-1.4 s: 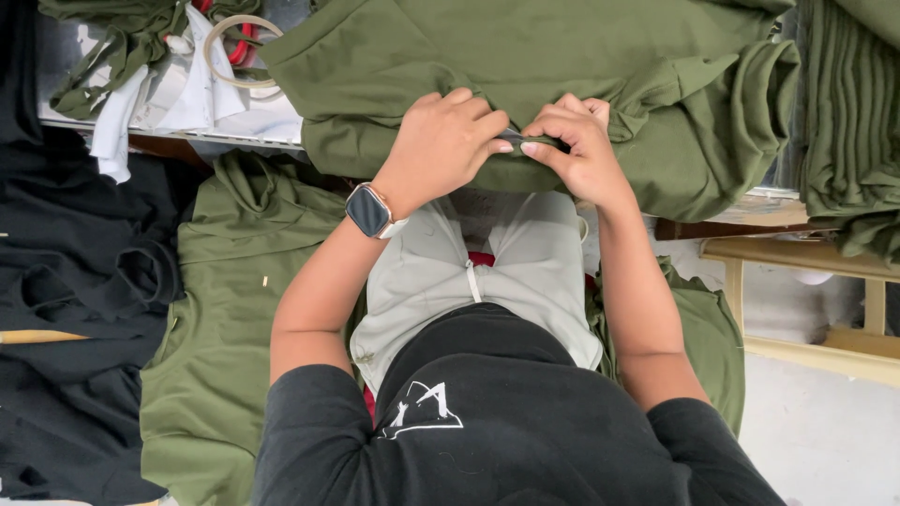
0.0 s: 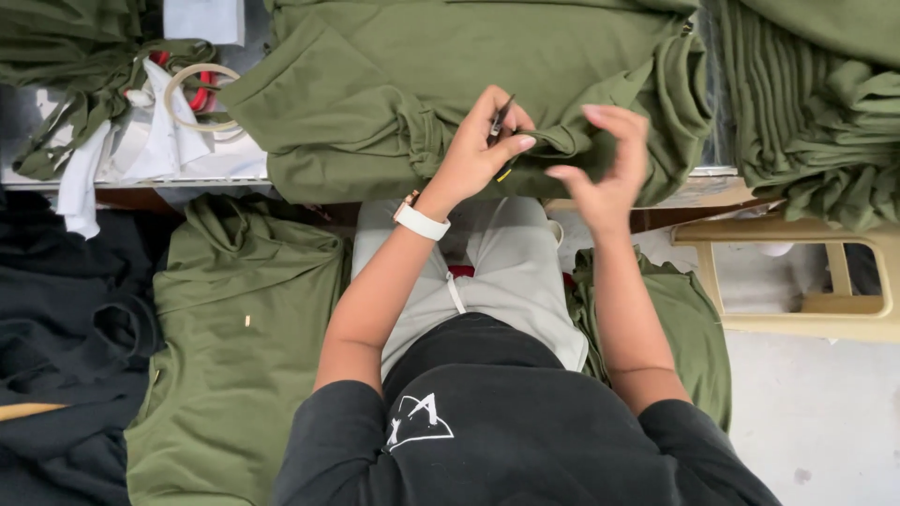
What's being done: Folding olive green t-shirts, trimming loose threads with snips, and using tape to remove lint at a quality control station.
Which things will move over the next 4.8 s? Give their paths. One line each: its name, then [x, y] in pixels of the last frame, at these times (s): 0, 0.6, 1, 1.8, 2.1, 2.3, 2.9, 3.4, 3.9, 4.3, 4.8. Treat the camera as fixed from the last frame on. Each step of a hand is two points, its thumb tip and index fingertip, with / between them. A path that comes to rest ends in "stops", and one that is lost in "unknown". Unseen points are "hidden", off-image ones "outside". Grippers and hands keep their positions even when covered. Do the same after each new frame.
black thread snips: [498, 132] [491, 132] [511, 132] [538, 141] [542, 141] [535, 136] [532, 138] [542, 141] [541, 142] [541, 143] [526, 123]
left hand: [529, 136]/[504, 129] [520, 125]/[496, 123] [518, 137]/[523, 139] [545, 152]/[526, 144] [547, 150]/[530, 144] [543, 145]/[522, 143] [541, 147]/[521, 143] [545, 150]/[530, 143] [542, 152]/[528, 143] [539, 150]/[529, 140] [534, 136]/[519, 129]
right hand: [550, 171]/[589, 117] [549, 142]/[561, 143] [546, 148]/[555, 146] [548, 153]/[558, 149] [549, 152]/[559, 151] [549, 153]/[560, 153] [547, 152]/[556, 154] stops

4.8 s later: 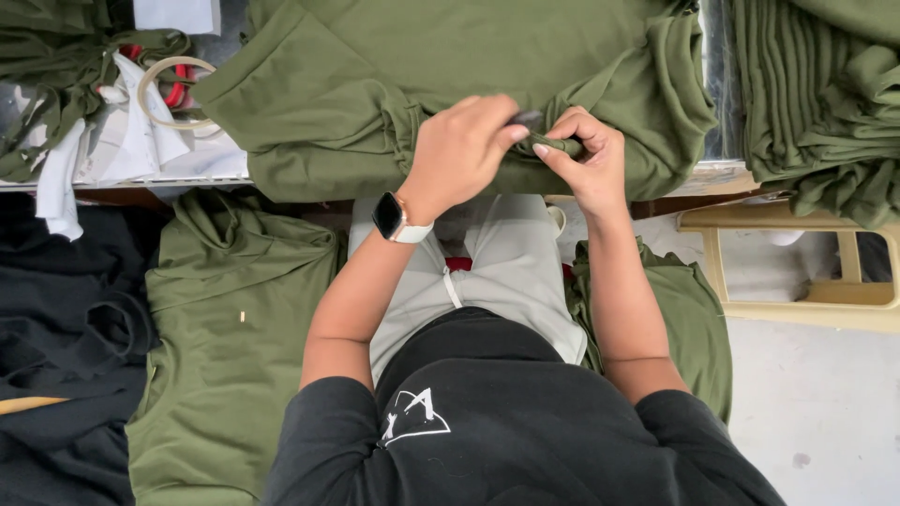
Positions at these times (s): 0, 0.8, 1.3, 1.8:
black thread snips: [517, 119] [527, 143] stops
left hand: [525, 135]/[510, 125] [498, 138]/[520, 134] [520, 150]/[512, 143] [507, 136]/[504, 148]

